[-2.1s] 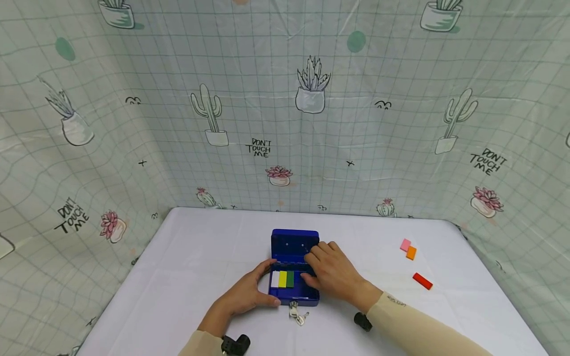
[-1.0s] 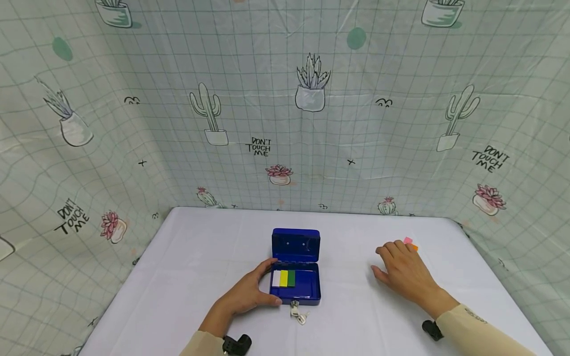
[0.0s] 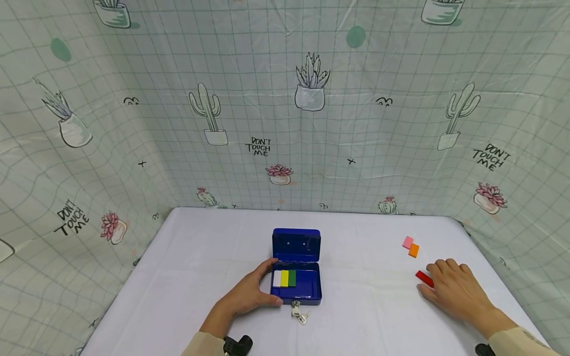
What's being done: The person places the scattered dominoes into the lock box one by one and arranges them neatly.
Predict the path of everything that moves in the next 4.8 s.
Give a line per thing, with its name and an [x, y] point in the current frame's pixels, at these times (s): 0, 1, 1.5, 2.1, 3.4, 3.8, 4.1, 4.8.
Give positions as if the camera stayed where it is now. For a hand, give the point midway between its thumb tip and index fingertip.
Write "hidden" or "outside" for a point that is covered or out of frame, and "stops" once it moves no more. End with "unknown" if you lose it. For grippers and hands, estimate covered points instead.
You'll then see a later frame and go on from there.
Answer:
red domino: [425, 279] [417, 278] [417, 278] [416, 276] [391, 265] [383, 264] [377, 263] [360, 265]
right hand: [425, 279] [422, 281] [417, 278] [417, 275] [394, 264] [387, 262] [380, 261] [364, 263]

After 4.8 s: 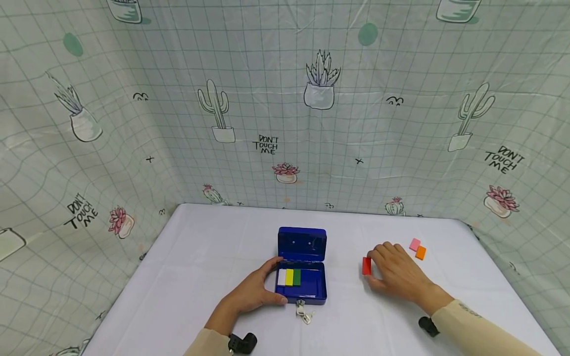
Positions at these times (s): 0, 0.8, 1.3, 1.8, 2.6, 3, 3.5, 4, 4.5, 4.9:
red domino: [366, 266] [332, 267] [315, 270] [307, 275] stops
right hand: [371, 264] [335, 266] [319, 269] [311, 275] [307, 277] [308, 278] [307, 274] [309, 270] [318, 267] [338, 259]

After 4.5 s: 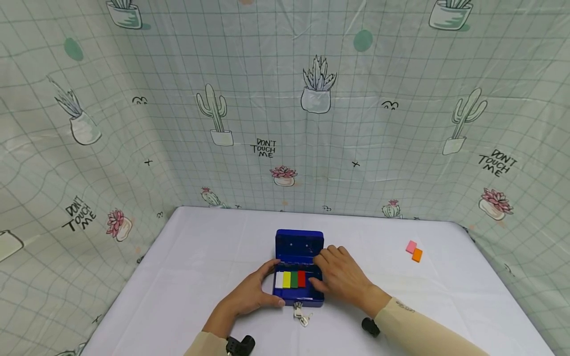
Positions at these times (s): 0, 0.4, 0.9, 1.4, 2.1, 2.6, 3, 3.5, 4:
right hand: [316, 269] [335, 262] [367, 251] [399, 244] [418, 253] stops

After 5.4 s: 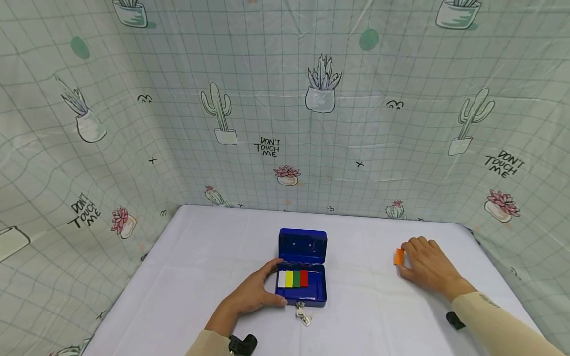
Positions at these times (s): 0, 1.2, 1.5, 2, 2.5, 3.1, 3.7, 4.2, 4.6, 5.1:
orange domino: [399, 257] [376, 260] [369, 262] [348, 266] [323, 271] [314, 274] [313, 277] stops
right hand: [402, 256] [380, 258] [373, 259] [353, 264] [327, 269] [318, 273] [317, 277] stops

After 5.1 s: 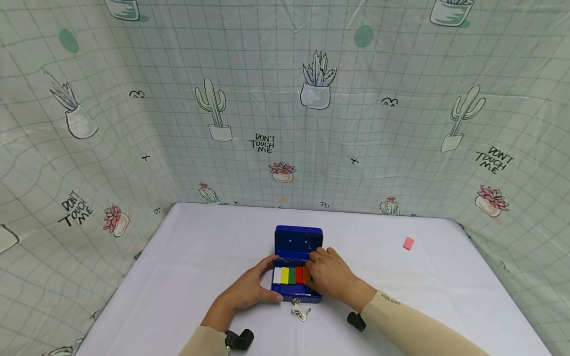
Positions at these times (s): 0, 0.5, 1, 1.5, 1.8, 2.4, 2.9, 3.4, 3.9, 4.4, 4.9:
right hand: [310, 273] [310, 275] [309, 272] [311, 269] [319, 266] [358, 248] [392, 239] [411, 237] [409, 239] stops

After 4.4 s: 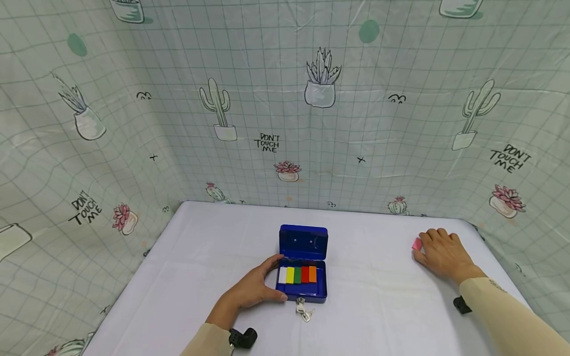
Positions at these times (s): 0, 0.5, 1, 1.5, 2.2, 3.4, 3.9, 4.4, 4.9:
pink domino: [417, 244] [416, 244] [414, 244] [408, 244] [398, 243] [374, 252] [355, 258] [331, 270] [317, 274]
right hand: [417, 242] [419, 245] [417, 242] [411, 241] [403, 242] [379, 249] [360, 256] [334, 267] [322, 273]

